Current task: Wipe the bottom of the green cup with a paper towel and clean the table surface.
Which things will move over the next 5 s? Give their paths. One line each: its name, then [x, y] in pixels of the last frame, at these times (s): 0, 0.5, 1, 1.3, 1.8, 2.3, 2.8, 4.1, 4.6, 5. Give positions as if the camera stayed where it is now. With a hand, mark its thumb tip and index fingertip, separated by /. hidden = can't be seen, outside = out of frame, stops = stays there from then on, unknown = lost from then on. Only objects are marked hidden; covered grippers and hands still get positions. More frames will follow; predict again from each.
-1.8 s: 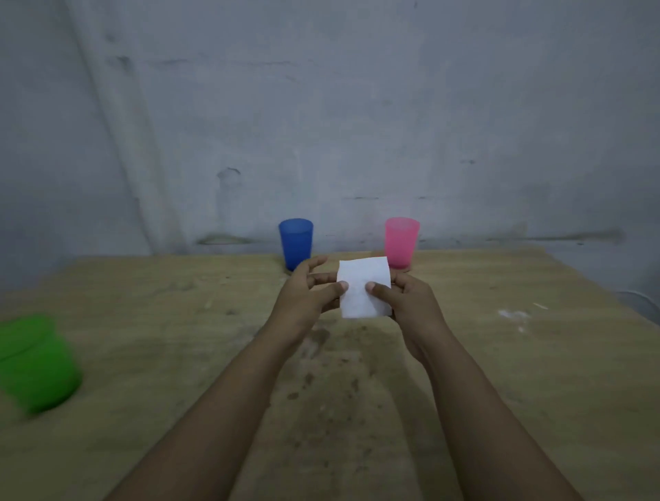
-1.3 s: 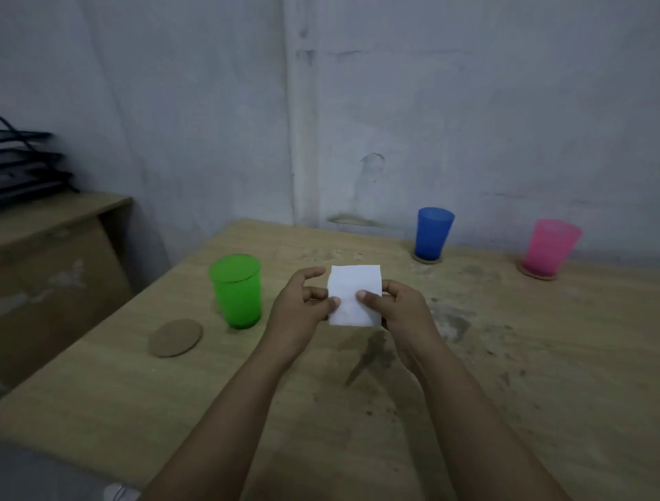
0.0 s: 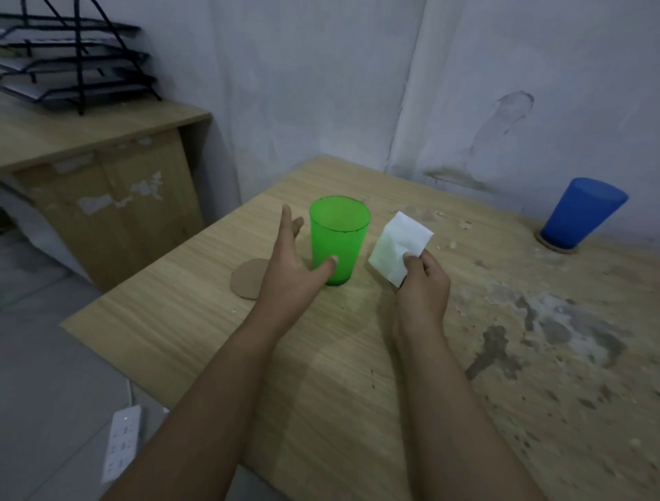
white paper towel: [400, 248] [385, 250] [357, 270] [344, 272] [363, 263] [372, 264] [359, 270] [370, 261] [370, 256] [374, 254]
green plastic cup: [338, 240] [333, 234] [335, 219] [325, 212] [323, 214] [341, 222] [332, 219] [320, 208] stops
left hand: [333, 260]/[285, 206] [349, 257]/[318, 222] [350, 244]/[319, 218] [345, 239]/[310, 209] [346, 238]/[306, 205] [361, 247]/[323, 212] [355, 245]/[317, 208] [335, 223]/[307, 197] [333, 225]/[307, 191] [317, 233]/[286, 189]
right hand: [407, 254]/[396, 244] [391, 260]/[374, 249] [359, 265]/[345, 250] [351, 274]/[334, 257] [375, 269]/[367, 255] [374, 263]/[355, 252] [367, 268]/[352, 257] [381, 271]/[385, 258] [375, 265]/[373, 251] [377, 263]/[374, 242]

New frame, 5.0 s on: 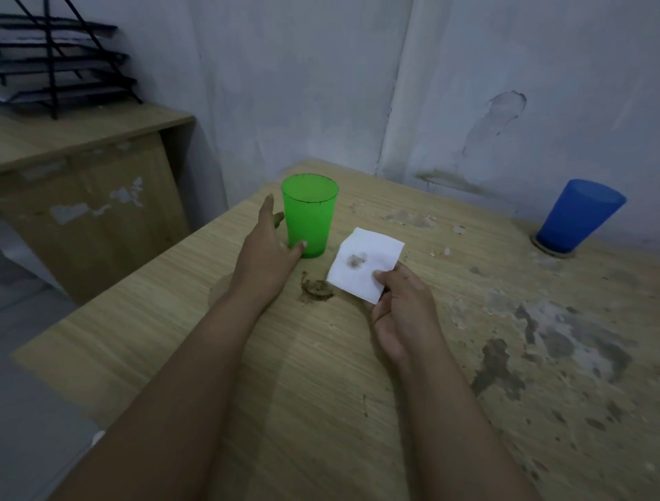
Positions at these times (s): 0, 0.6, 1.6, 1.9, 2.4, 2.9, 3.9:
white paper towel: [365, 264] [394, 256] [381, 264] [371, 275] [343, 279] [322, 275] [327, 267]
left hand: [304, 243]/[270, 196] [361, 251]/[371, 257] [354, 254]/[366, 247] [345, 258]/[361, 250] [326, 278]/[323, 271] [315, 269]/[324, 276] [304, 330]/[292, 294]
right hand: [368, 275]/[365, 252] [405, 263]/[394, 244] [421, 251]/[389, 253] [391, 266]/[380, 268] [359, 282]/[351, 265] [338, 282]/[325, 275] [314, 279]/[311, 264]

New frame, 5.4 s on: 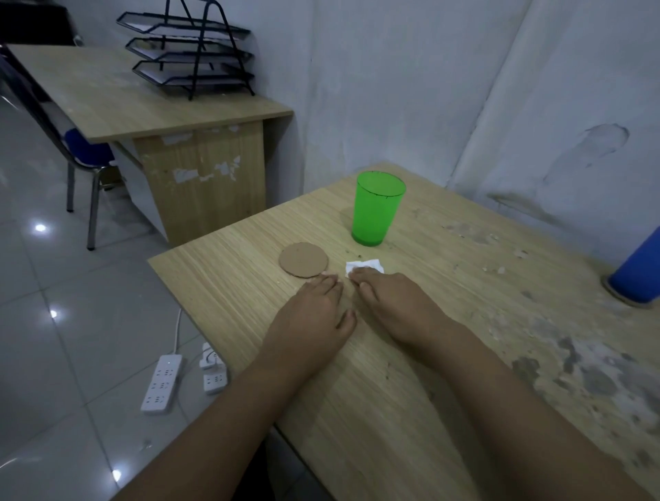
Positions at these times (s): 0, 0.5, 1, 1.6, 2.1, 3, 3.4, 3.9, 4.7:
white paper towel: [365, 269] [376, 272] [380, 268] [367, 261] [370, 274] [363, 249] [353, 275] [355, 270] [340, 257]
left hand: [356, 304]/[343, 269] [369, 321]/[340, 266] [365, 319]/[341, 267] [365, 317]/[341, 265] [365, 315]/[341, 263] stops
right hand: [362, 281]/[346, 277] [377, 289]/[360, 272] [360, 295]/[356, 269] [359, 275]/[347, 273] [379, 274]/[367, 267] [363, 244]/[369, 253] [356, 273]/[354, 273] [369, 279]/[364, 280] [342, 264]/[339, 264]

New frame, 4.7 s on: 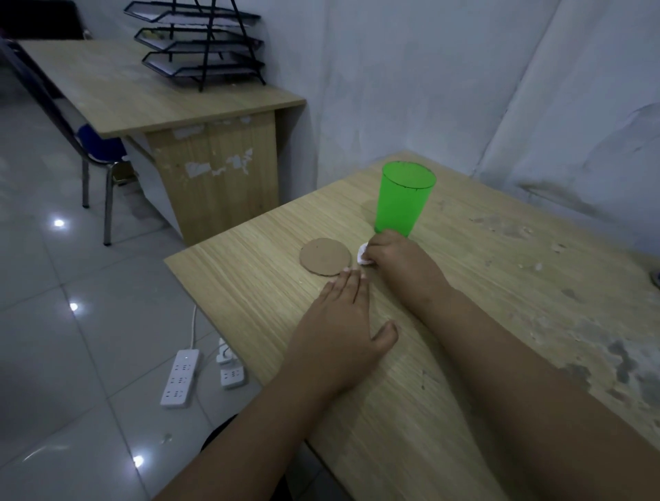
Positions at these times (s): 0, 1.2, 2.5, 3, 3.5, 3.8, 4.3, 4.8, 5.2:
white paper towel: [364, 254] [409, 274] [401, 279] [398, 269] [404, 271] [405, 274] [407, 272] [400, 275] [409, 264]
left hand: [396, 314]/[366, 260] [395, 265]/[402, 249] [378, 273]/[401, 250] [403, 271]/[402, 264] [408, 282]/[408, 265] [396, 279]/[402, 261] [398, 277]/[402, 256] [398, 279]/[396, 245] [393, 310]/[381, 272]
right hand: [366, 261]/[362, 262] [410, 283]/[403, 276] [402, 286]/[401, 263] [397, 274]/[401, 267] [408, 264]/[397, 265] [405, 267]/[408, 264] [409, 265]/[409, 264] [398, 271]/[395, 267] [416, 263]/[408, 261]

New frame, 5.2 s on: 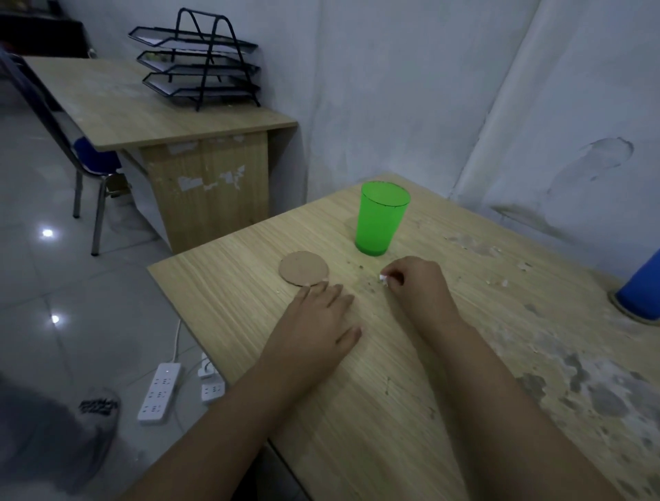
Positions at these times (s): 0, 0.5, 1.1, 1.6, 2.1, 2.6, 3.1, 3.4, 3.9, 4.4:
white paper towel: [383, 278] [370, 276] [373, 279] [360, 266] [352, 262] [357, 267] [354, 287] [373, 276] [366, 276] [466, 248]
left hand: [364, 320]/[355, 284] [367, 317]/[351, 276] [372, 325]/[349, 276] [374, 327]/[350, 275] [374, 327]/[349, 275] [371, 326]/[345, 276] [373, 328]/[348, 274] [373, 326]/[345, 276] [334, 297]/[343, 266] [460, 256]/[462, 245]
right hand: [389, 276]/[382, 274] [374, 274]/[366, 275] [379, 279]/[370, 276] [365, 263]/[359, 264] [358, 263]/[352, 258] [361, 267]/[354, 263] [357, 284]/[346, 281] [382, 276]/[375, 272] [363, 275]/[358, 275] [473, 252]/[470, 243]

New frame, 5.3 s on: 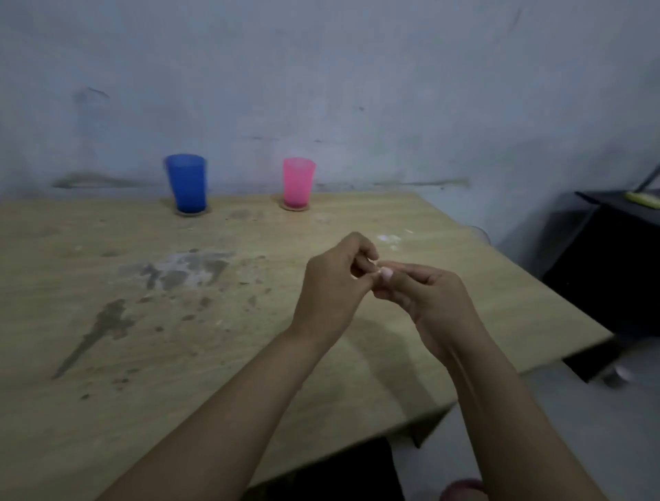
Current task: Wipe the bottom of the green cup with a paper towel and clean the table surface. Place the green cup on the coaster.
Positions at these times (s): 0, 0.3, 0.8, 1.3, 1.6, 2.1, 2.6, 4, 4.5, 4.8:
white paper towel: [382, 272] [542, 352] outside hidden hidden hidden hidden hidden hidden hidden
left hand: [386, 272]/[375, 260] [538, 358]/[542, 330] outside/[576, 475] outside outside outside/[540, 469] [490, 343]/[506, 289] outside outside outside
right hand: [382, 271]/[374, 266] [538, 353]/[531, 341] outside outside outside outside/[551, 492] [502, 341]/[509, 307] outside outside outside

